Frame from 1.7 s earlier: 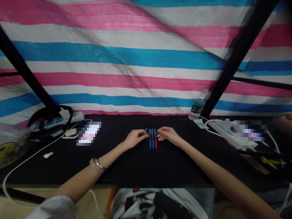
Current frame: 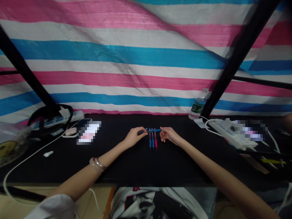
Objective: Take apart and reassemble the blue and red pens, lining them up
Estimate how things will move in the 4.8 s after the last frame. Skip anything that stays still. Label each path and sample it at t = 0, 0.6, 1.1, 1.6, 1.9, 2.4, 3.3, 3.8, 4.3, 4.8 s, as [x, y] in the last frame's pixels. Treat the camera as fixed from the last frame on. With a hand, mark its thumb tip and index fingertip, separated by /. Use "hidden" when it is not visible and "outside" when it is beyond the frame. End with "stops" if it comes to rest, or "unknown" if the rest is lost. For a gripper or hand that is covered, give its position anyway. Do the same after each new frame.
light blue pen: [150, 130] [150, 131] [150, 132] [150, 132] [147, 128] [143, 127] [141, 131] [140, 129] [140, 134] [141, 133]
left hand: [147, 134]/[147, 134] [147, 133]/[146, 133] [147, 134]/[147, 134] [149, 134]/[147, 133] [145, 127]/[144, 127] [142, 124]/[138, 118] [140, 124]/[138, 117] [140, 124]/[136, 115] [142, 124]/[140, 119] [142, 125]/[140, 119]

